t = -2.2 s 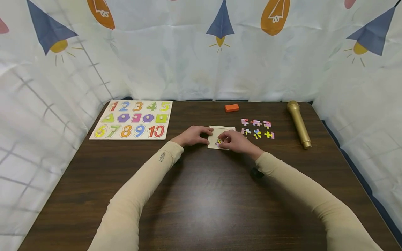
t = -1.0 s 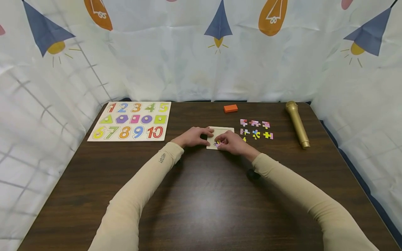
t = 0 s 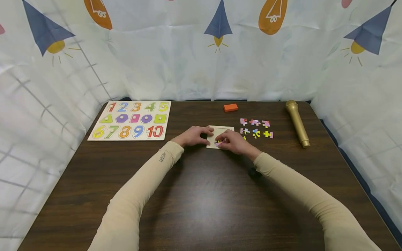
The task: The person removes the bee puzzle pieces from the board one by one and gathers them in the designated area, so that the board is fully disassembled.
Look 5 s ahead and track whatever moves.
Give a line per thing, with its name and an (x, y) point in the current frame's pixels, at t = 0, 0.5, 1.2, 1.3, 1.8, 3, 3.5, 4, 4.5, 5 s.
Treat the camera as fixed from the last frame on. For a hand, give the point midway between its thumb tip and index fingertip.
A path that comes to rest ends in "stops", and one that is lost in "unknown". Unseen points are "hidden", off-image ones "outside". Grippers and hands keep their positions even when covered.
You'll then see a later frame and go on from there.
pink and yellow jigsaw edge piece: (219, 143) (218, 142) (218, 143) (218, 142) (228, 140) (255, 143) stops
right hand: (211, 144) (211, 144) (211, 143) (211, 142) (222, 139) (250, 143) (250, 143) (250, 143) (232, 140) (219, 144)

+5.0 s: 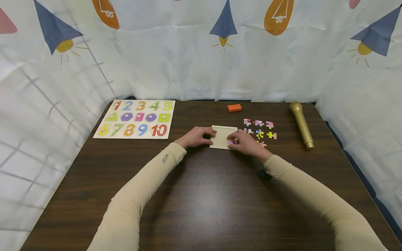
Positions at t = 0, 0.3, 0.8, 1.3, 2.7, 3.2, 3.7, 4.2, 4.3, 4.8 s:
pink and orange jigsaw corner piece: (231, 144) (231, 143) (231, 143) (231, 144) (230, 144) (231, 143) (261, 143) (275, 147) stops
right hand: (222, 144) (222, 144) (223, 144) (223, 145) (221, 146) (223, 144) (255, 145) (268, 148) stops

